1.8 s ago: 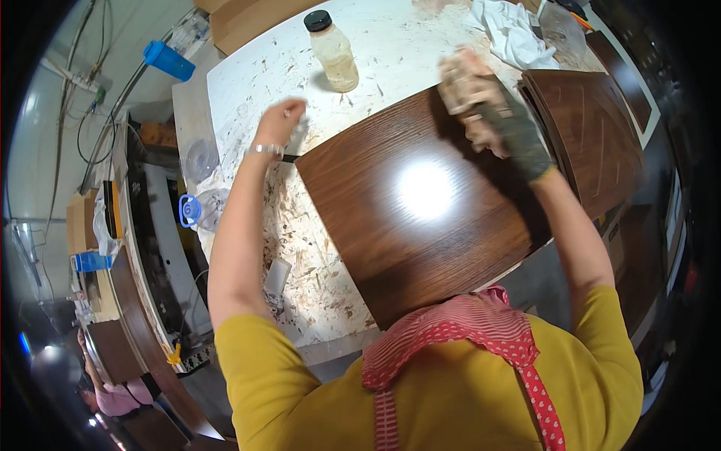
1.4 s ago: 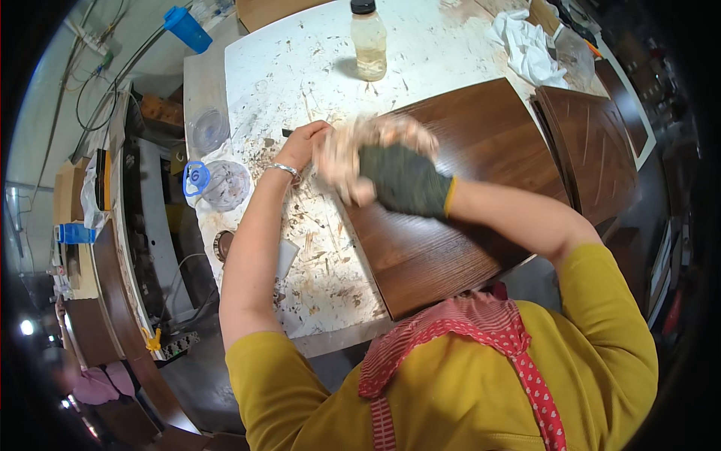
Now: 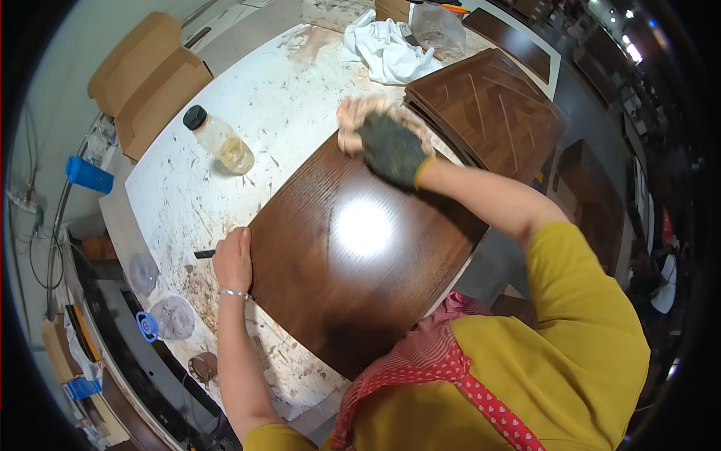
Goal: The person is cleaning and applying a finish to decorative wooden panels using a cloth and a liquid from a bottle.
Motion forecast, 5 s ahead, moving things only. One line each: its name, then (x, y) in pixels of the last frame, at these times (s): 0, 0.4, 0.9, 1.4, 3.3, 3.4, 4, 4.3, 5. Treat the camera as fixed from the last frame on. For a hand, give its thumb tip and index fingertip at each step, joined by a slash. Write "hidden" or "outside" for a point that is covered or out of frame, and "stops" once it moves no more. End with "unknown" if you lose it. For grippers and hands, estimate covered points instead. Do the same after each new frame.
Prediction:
stained beige rag: (370, 124) (381, 153) (386, 123) (459, 183) (419, 264) (358, 326) (378, 307) (450, 258) (344, 300)
left hand: (244, 231)/(244, 234) (245, 231)/(245, 233) (244, 225)/(243, 229) (255, 220)/(242, 211) (271, 257)/(257, 233) (273, 251)/(260, 227) (264, 257)/(255, 234) stops
right hand: (365, 133)/(354, 132) (386, 159)/(376, 156) (371, 148)/(367, 147) (455, 203)/(447, 202) (404, 289)/(396, 275) (372, 349)/(354, 339) (392, 324)/(385, 317) (452, 275)/(447, 260) (357, 310)/(341, 295)

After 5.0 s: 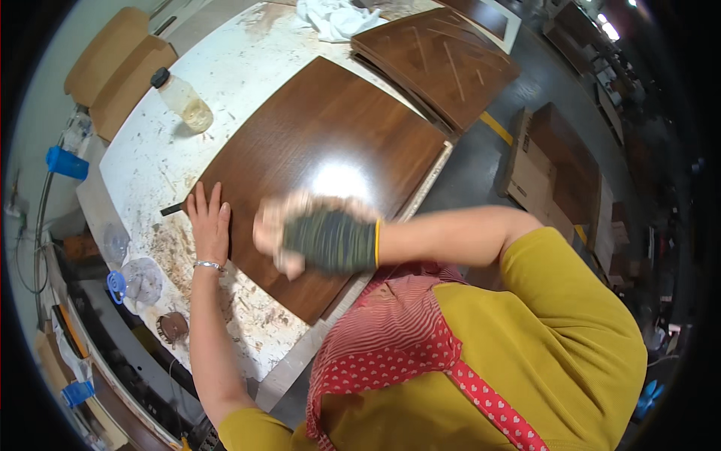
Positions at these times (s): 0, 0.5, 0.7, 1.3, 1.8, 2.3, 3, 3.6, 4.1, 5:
stained beige rag: (293, 223) (252, 224) (295, 81) (436, 196) (413, 107) (336, 76) (416, 167) (487, 163) (487, 90) (483, 119)
brown wooden panel with one grooved face: (318, 183) (318, 183) (318, 183) (321, 179) (306, 185) (324, 188) (299, 190) (303, 99) (319, 194) (325, 182)
left hand: (225, 202)/(216, 182) (180, 203)/(184, 189) (180, 192)/(184, 180) (240, 137)/(232, 140) (256, 112)/(232, 109) (265, 117)/(241, 121) (251, 115)/(230, 124) (292, 131)/(303, 97) (384, 249)/(384, 223) (430, 128)/(434, 100)
right hand: (306, 232)/(290, 219) (257, 248)/(246, 234) (254, 127)/(252, 119) (448, 193)/(430, 185) (413, 124)/(408, 120) (329, 80)/(331, 76) (403, 174)/(396, 167) (483, 156)/(465, 152) (498, 76)/(488, 75) (475, 108)/(473, 105)

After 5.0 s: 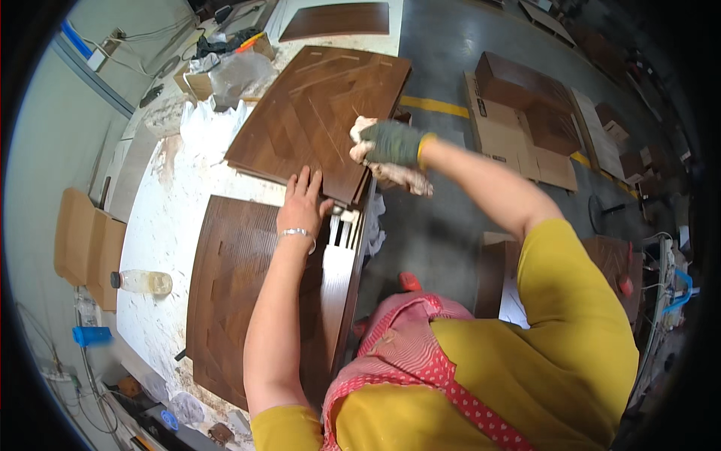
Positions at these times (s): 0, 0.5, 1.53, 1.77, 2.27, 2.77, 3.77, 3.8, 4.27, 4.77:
stained beige rag: (380, 158) (334, 137) (381, 109) (390, 154) (379, 136) (373, 139) (380, 129) (383, 131) (391, 127) (375, 161)
right hand: (364, 154)/(362, 149) (330, 154)/(321, 147) (377, 139)/(377, 133) (383, 156)/(387, 149) (360, 141)/(361, 133) (354, 142)/(353, 132) (355, 129)/(360, 126) (347, 127)/(357, 127) (366, 102)/(368, 94) (345, 160)/(350, 153)

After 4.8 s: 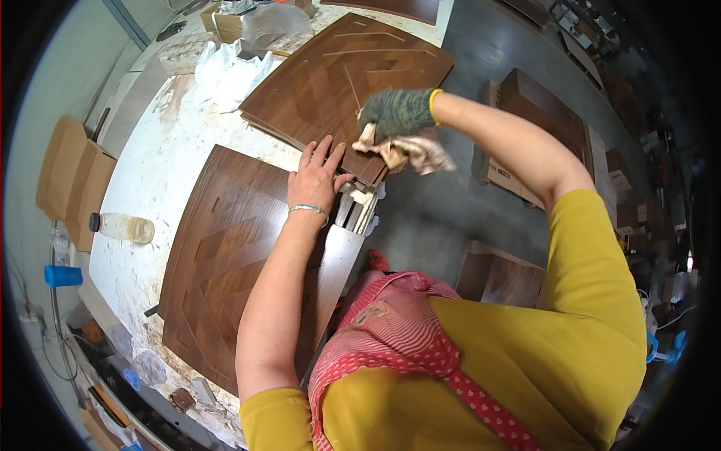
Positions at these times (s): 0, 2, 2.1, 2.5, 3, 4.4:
stained beige rag: (403, 149) (211, 200) (199, 215) (208, 327) (233, 199) (235, 199)
brown wooden panel with one grooved face: (255, 267) (255, 293) stops
thin black scraper blade: (151, 310) (151, 310) (151, 310) (151, 310) (159, 305) (165, 327)
left hand: (348, 179)/(341, 147) (163, 330)/(152, 323) (172, 331)/(161, 325) (166, 339)/(156, 330) (164, 312)/(158, 301) (175, 335)/(172, 335)
right hand: (373, 140)/(379, 134) (203, 201)/(198, 208) (189, 235)/(186, 241) (209, 323)/(208, 323) (241, 208)/(234, 199) (242, 208)/(233, 197)

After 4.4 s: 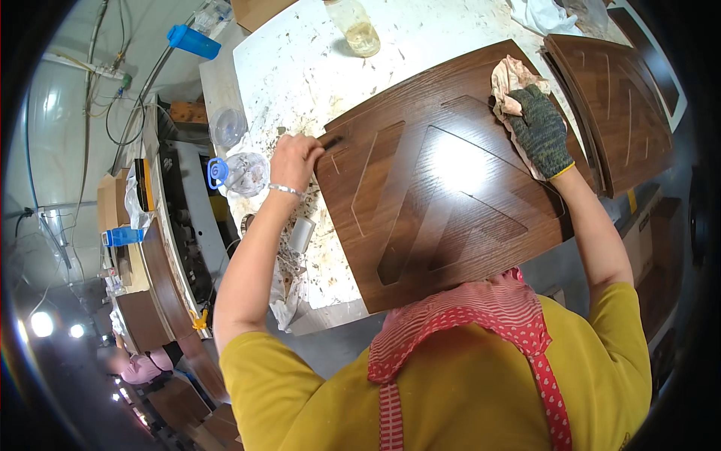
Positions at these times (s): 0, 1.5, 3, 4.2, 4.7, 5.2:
stained beige rag: (515, 99) (529, 108) stops
brown wooden panel with one grooved face: (444, 184) (448, 184) (443, 174) (445, 173) (447, 172) (454, 169)
left hand: (324, 159)/(319, 157) (378, 270)/(348, 248) (387, 303)/(375, 282) (376, 320)/(378, 296) (369, 316)/(377, 294) (360, 282)/(371, 269)
right hand: (512, 111)/(511, 96) (356, 122)/(357, 117) (387, 257)/(381, 246) (379, 203)/(380, 197) (402, 276)/(403, 269) (434, 285)/(436, 279)

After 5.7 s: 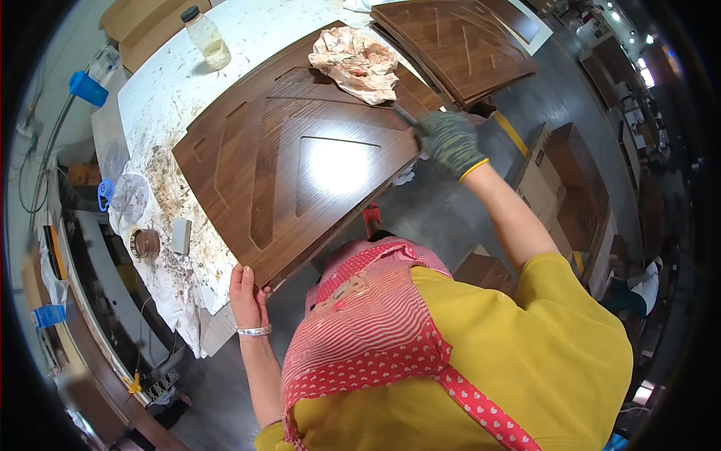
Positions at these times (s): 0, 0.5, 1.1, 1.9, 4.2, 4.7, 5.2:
stained beige rag: (355, 64) (355, 64) (355, 64) (345, 60) (181, 159) (210, 220) (267, 239)
brown wooden panel with one grooved face: (302, 161) (305, 156) (303, 154) (295, 155) (307, 143) (301, 147) (301, 144)
thin black scraper blade: (404, 115) (427, 111) (167, 163) (169, 137) stops
left hand: (244, 269)/(246, 262) (245, 272)/(245, 266) (257, 275)/(255, 264) (246, 262)/(241, 249) (261, 249)/(247, 243) (259, 256)/(256, 241) (249, 262)/(257, 246)
right hand: (408, 146)/(410, 143) (440, 126)/(445, 122) (190, 158)/(192, 156) (348, 70)/(347, 49) (189, 172)/(189, 175) (225, 226)/(222, 217) (236, 222)/(228, 216)

